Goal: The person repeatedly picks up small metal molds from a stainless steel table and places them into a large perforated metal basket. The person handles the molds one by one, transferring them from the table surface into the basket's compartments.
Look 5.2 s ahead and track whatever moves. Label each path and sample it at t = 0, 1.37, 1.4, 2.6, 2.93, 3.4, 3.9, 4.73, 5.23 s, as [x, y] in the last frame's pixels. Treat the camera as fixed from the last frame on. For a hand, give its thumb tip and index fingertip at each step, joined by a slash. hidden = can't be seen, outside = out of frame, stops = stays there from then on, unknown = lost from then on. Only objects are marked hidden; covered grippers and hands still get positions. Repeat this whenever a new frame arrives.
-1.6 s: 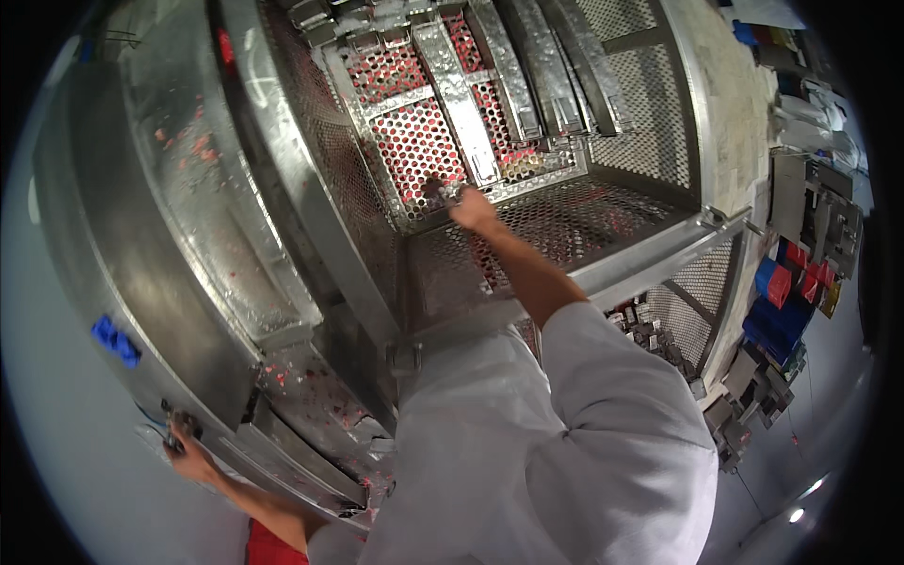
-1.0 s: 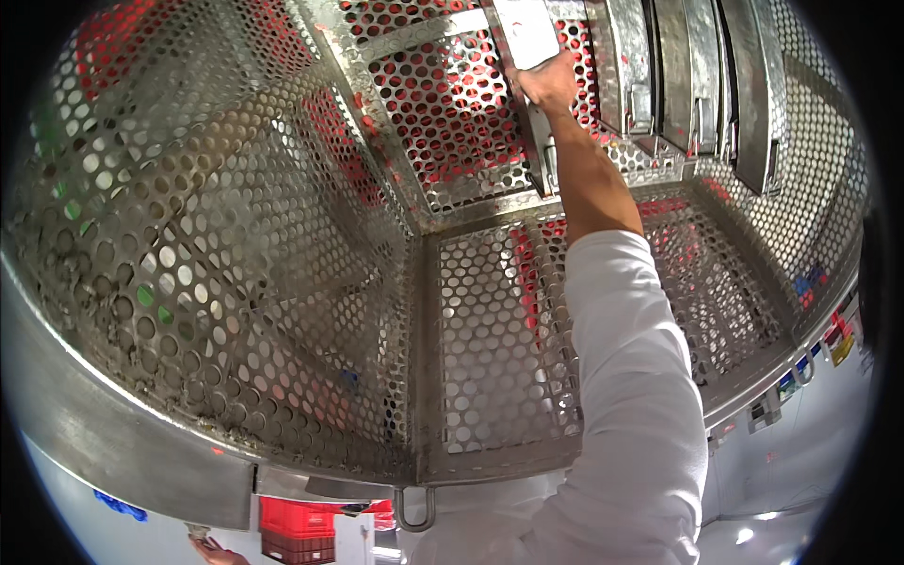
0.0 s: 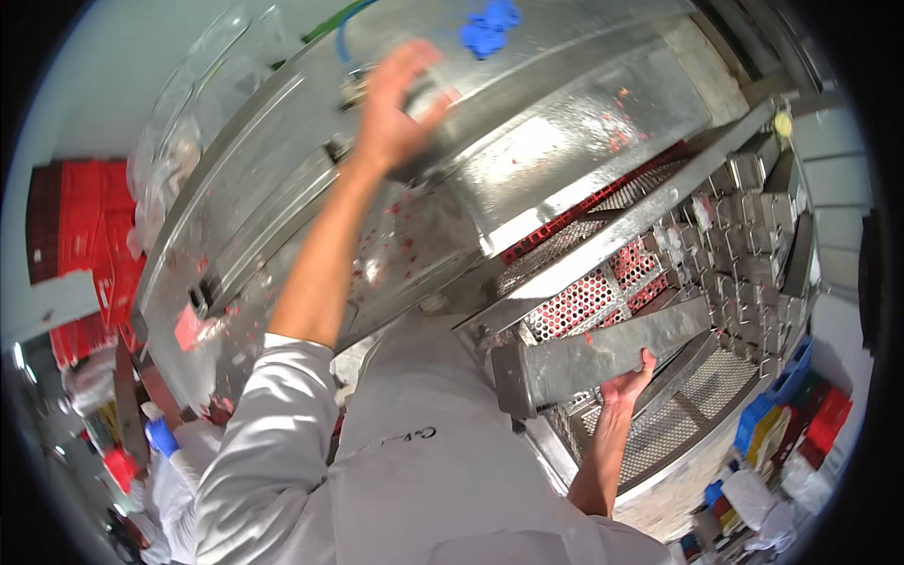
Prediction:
long steel mold: [268, 233] [268, 233] [268, 233] [181, 297] [287, 453] outside outside hidden hidden
long steel mold: [607, 356] [362, 236] [361, 234] [366, 274] [366, 274] [366, 274] [366, 274] [366, 274] [424, 238]
left hand: [454, 94]/[435, 58] [267, 269]/[270, 276] [259, 272]/[263, 281] [120, 351]/[116, 347] [293, 535]/[290, 526] outside outside [354, 508]/[354, 504] [325, 307]/[301, 279]
right hand: [645, 352]/[634, 334] [372, 269]/[362, 235] [368, 269]/[363, 235] [244, 264]/[212, 232] [278, 403]/[250, 409] outside outside [307, 399]/[286, 396] [552, 144]/[573, 140]

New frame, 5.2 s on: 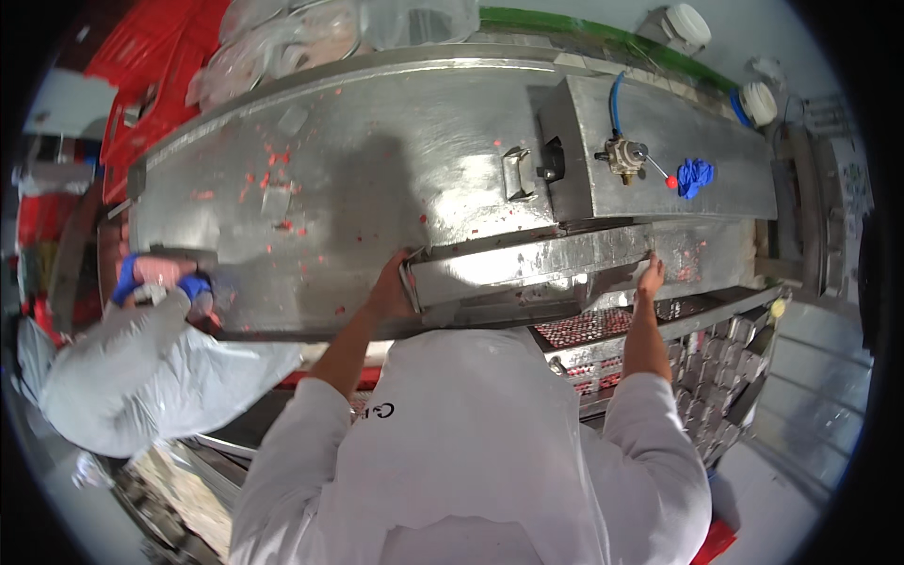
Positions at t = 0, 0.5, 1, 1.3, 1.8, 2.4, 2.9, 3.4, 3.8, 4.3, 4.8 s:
long steel mold: [534, 268] [471, 227] [385, 189] [409, 191] [374, 187] stops
long steel mold: hidden hidden hidden hidden [650, 433] [573, 406] [635, 413] [705, 434] [542, 275] [507, 291] [513, 279]
valve lever with red knob: [660, 171] [660, 171] [660, 171] [660, 171] [636, 164] [646, 170] [655, 176] [652, 163] stops
left hand: [432, 290]/[417, 252] [350, 239]/[328, 256] [249, 191]/[226, 201] [280, 196]/[245, 190] [597, 121]/[571, 104] [588, 46]/[554, 16] [628, 135]/[624, 113] [764, 399]/[734, 400] [531, 232]/[554, 248] [387, 274]/[378, 291] [375, 243]/[366, 235]
right hand: [647, 247]/[655, 248] [615, 253]/[612, 266] [523, 161]/[537, 159] [550, 155]/[570, 131] [616, 304]/[624, 290] [531, 409]/[531, 406] [623, 426]/[620, 425] [772, 498]/[764, 508] [494, 338]/[511, 330] [406, 327]/[422, 323] [436, 201]/[429, 168]

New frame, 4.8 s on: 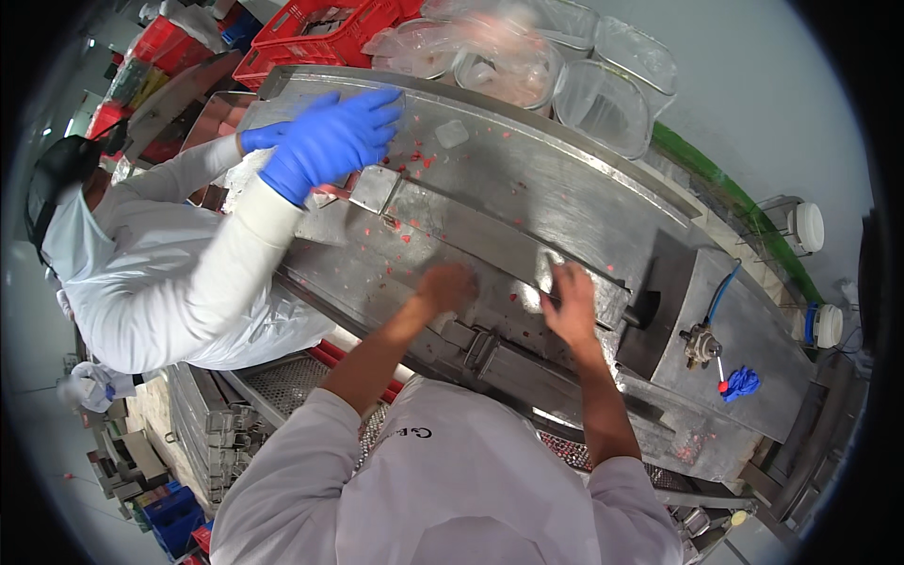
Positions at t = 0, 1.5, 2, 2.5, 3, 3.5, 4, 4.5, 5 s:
long steel mold: [494, 243] [482, 232] [404, 339] [291, 512] [232, 553] [200, 508] [195, 467] hidden hidden
left hand: [472, 290]/[467, 277] [395, 217]/[421, 179] [344, 389]/[324, 347] outside outside [214, 538]/[211, 544] [223, 511]/[227, 503] [258, 398]/[256, 389] [473, 303]/[463, 319]
right hand: [545, 294]/[558, 265] [521, 288]/[541, 222] [483, 336]/[457, 292] [280, 493]/[255, 492] [201, 524]/[196, 536] [216, 471]/[195, 468] [262, 430]/[241, 413] [374, 400]/[363, 376] [651, 444]/[663, 454]

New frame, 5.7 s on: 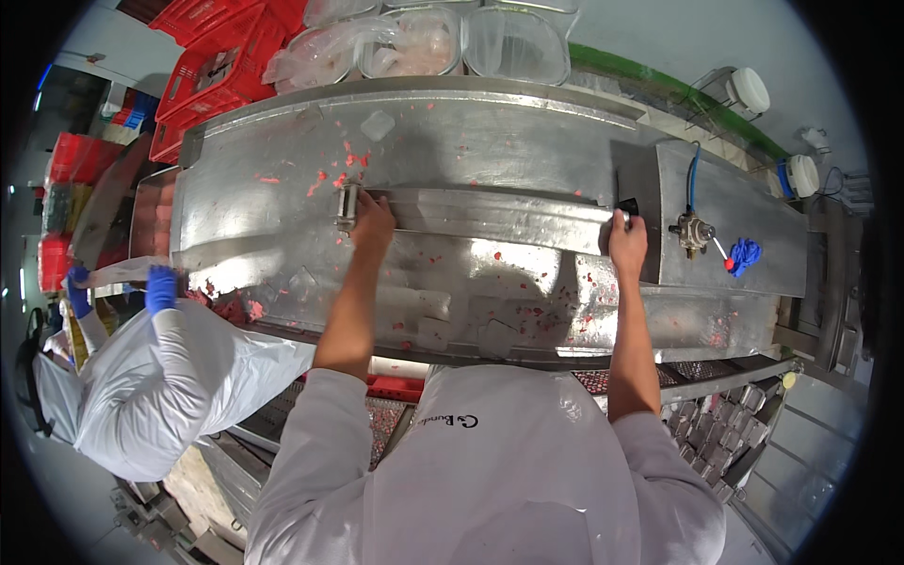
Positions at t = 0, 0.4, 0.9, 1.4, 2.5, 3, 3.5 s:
long steel mold: hidden hidden [634, 504] [579, 473] [694, 474] [600, 348] [585, 339]
valve lever with red knob: [722, 251] [711, 245] [697, 238] hidden [723, 260] stops
left hand: [379, 198]/[355, 185] [472, 260]/[463, 234] [683, 223]/[665, 187] [676, 144]/[674, 99] [719, 439]/[709, 469] [579, 307]/[593, 325] [451, 303]/[434, 311]
right hand: [617, 211]/[628, 220] [708, 247]/[722, 246] [628, 418]/[631, 421] [541, 474]/[548, 476] [672, 509]/[681, 515] [535, 375]/[543, 369] [463, 364]/[487, 355]

